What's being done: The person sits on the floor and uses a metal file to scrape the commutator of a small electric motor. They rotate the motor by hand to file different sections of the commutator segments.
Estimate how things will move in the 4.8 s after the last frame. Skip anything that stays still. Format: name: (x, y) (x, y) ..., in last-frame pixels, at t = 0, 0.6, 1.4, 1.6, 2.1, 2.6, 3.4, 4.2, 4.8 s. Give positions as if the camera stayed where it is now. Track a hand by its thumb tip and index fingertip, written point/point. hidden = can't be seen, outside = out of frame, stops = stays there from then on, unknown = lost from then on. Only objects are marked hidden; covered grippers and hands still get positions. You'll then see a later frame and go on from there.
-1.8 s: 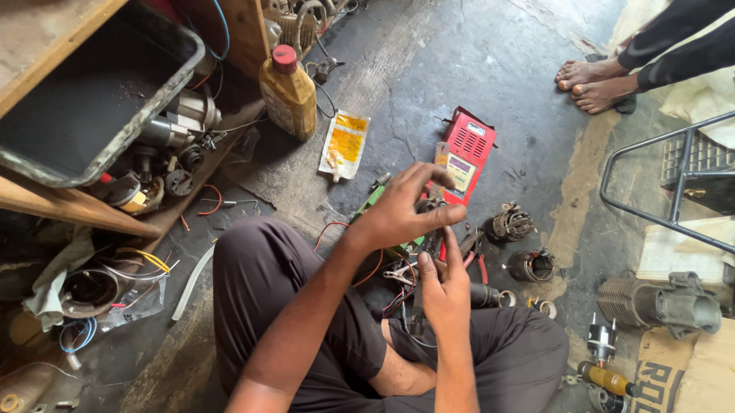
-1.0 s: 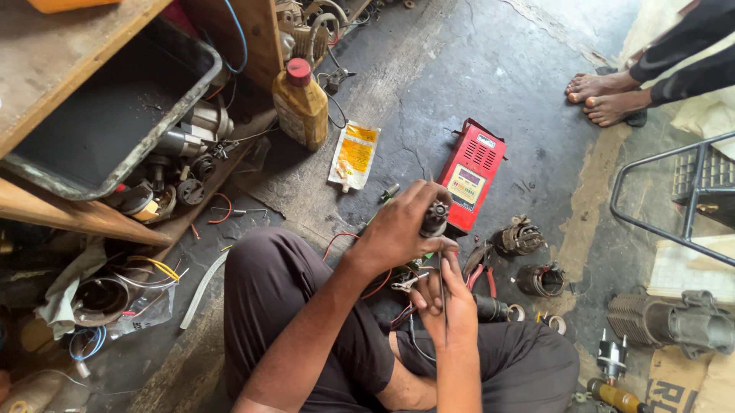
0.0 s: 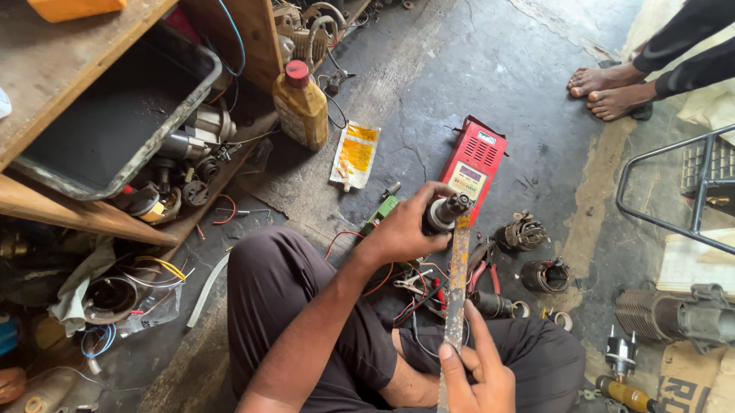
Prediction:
cylindrical motor armature: (442, 215) (446, 225) (437, 229) (438, 224) (438, 236) (454, 252) (433, 213) (412, 228) (418, 214)
long flat metal file with yellow paint: (455, 312) (456, 307) (449, 267) (450, 254) (459, 232) (470, 283) (470, 327) (500, 326) (520, 363)
left hand: (450, 236)/(451, 189) (460, 246)/(442, 204) (453, 248)/(456, 217) (452, 247)/(451, 222) (450, 256)/(448, 232) (460, 267)/(451, 234) (457, 236)/(447, 203) (412, 197)/(417, 197) (445, 212)/(436, 206)
right hand: (447, 348)/(472, 305) (447, 344)/(472, 299) (441, 286)/(465, 250) (441, 274)/(466, 238) (446, 253)/(469, 221) (455, 314)/(485, 278) (511, 346)/(493, 315) (468, 318)/(472, 315) (483, 326)/(493, 335)

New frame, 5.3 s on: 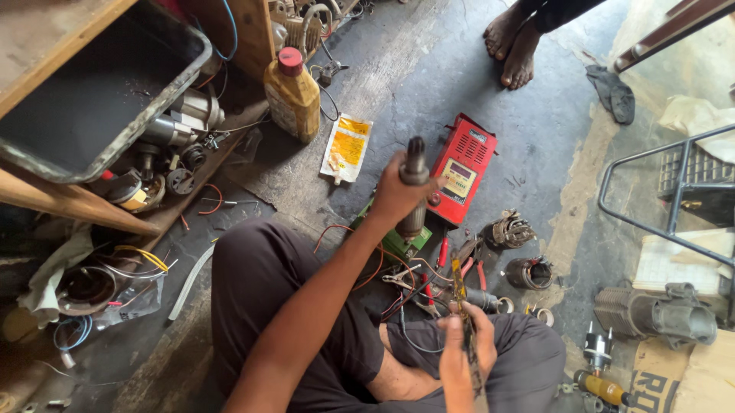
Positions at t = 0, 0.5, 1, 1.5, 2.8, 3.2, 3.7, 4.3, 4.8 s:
long flat metal file with yellow paint: (470, 338) (447, 331) (454, 311) (426, 317) (408, 325) (404, 325) (404, 327) (400, 332) (407, 331)
left hand: (442, 184)/(422, 173) (424, 186)/(410, 169) (424, 190)/(409, 176) (425, 192)/(409, 175) (422, 189)/(408, 173) stops
right hand: (455, 318)/(467, 305) (445, 343)/(460, 312) (452, 329)/(461, 313) (420, 285)/(455, 246) (406, 283)/(423, 245) (406, 280)/(424, 243) stops

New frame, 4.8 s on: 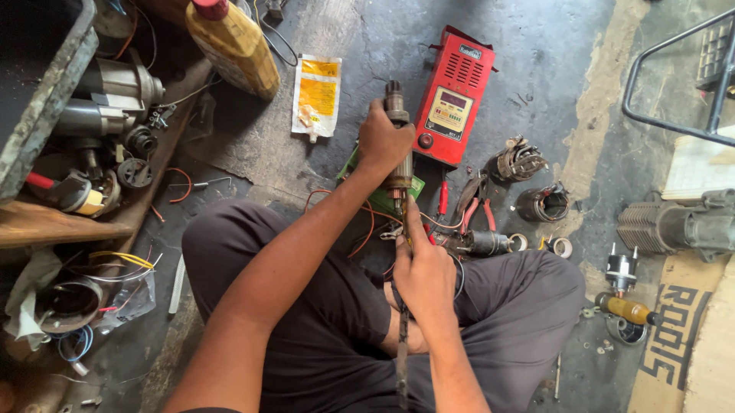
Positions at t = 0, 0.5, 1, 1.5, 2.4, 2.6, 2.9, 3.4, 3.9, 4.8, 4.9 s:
long flat metal file with yellow paint: (403, 298) (426, 312) (417, 300) (411, 297) (415, 308) (415, 305) (418, 304) (410, 300) (411, 296) (419, 301) (419, 302)
right hand: (403, 239)/(414, 195) (419, 250)/(438, 201) (400, 237)/(409, 196) (401, 227)/(408, 187) (400, 238)/(411, 202) (403, 232)/(414, 197) (405, 230)/(414, 194) (402, 228)/(407, 193) (403, 225)/(408, 189) (404, 229)/(413, 192) (404, 231)/(412, 195)

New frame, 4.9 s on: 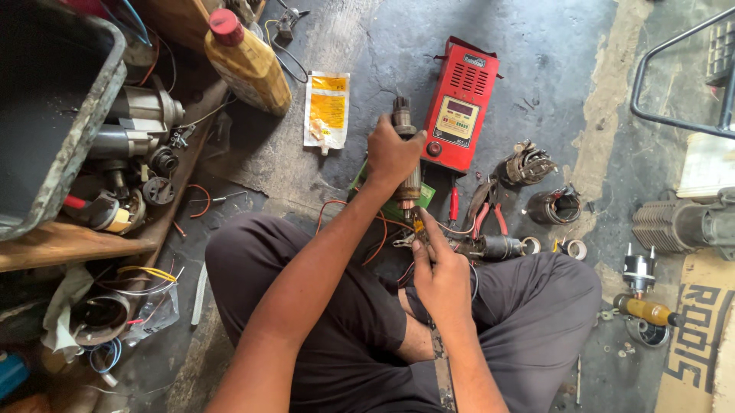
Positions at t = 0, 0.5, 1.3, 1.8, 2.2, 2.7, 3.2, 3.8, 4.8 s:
long flat metal file with yellow paint: (433, 315) (432, 312) (426, 309) (436, 346) (429, 319) (430, 316) (428, 309) (423, 341) (428, 306)
right hand: (416, 245)/(422, 209) (415, 239)/(419, 205) (414, 237)/(420, 203) (418, 274)/(423, 237) (412, 243)/(425, 208) (414, 240)/(420, 207) (408, 235)/(414, 207) (405, 269)/(407, 236) (411, 235)/(416, 204)

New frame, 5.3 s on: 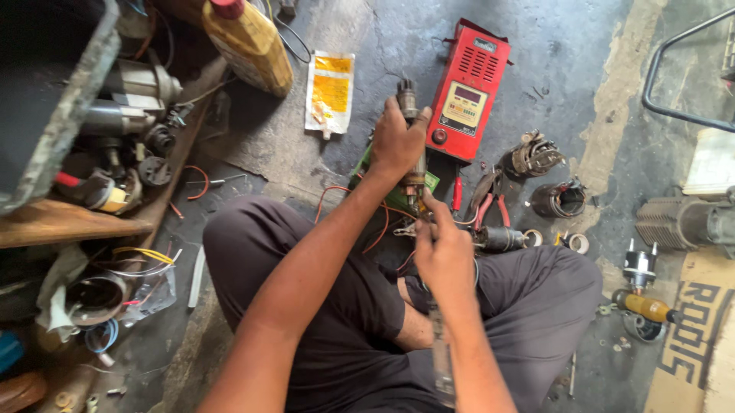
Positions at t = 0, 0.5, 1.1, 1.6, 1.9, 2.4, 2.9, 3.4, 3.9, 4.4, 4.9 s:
long flat metal file with yellow paint: (434, 303) (449, 322) (438, 308) (437, 301) (450, 320) (462, 317) (462, 317) (462, 317) (462, 317) (462, 317) (461, 306)
left hand: (428, 110)/(402, 105) (429, 115)/(403, 97) (426, 115)/(400, 93) (426, 113)/(402, 91) (427, 112)/(401, 92) (428, 113)/(403, 93) (432, 111)/(410, 96) (431, 119)/(406, 100) (431, 113)/(403, 91) (439, 128)/(412, 96) (434, 129)/(410, 101)
right hand: (421, 220)/(427, 192) (434, 236)/(449, 200) (421, 229)/(429, 196) (421, 221)/(429, 189) (432, 258)/(439, 223) (556, 251)/(596, 221) (548, 241)/(580, 208) (534, 214)/(567, 182) (483, 230)/(509, 203) (506, 256)/(528, 234) (454, 260)/(462, 232)

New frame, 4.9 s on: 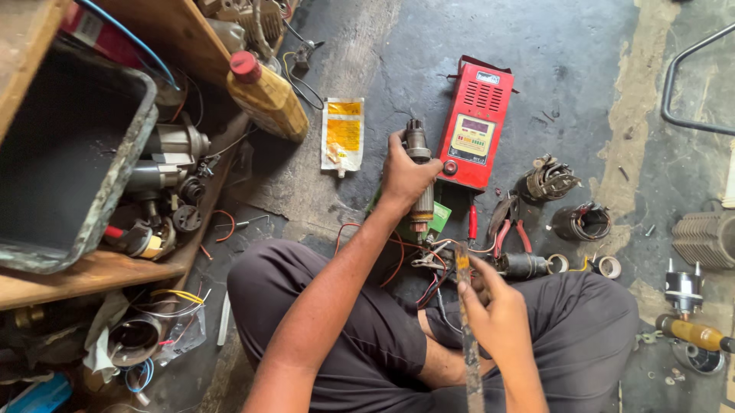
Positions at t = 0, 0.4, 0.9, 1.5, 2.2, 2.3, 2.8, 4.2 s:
long flat metal file with yellow paint: (470, 338) (447, 316) (452, 314) (455, 321) (430, 326) (431, 326) (451, 324) (443, 348)
right hand: (463, 289)/(470, 261) (435, 260)/(445, 233) (435, 257)/(441, 229) (440, 262)/(444, 241) (437, 260)/(452, 232) (434, 256)/(446, 231) (431, 255)/(434, 230) (421, 282)/(421, 257)

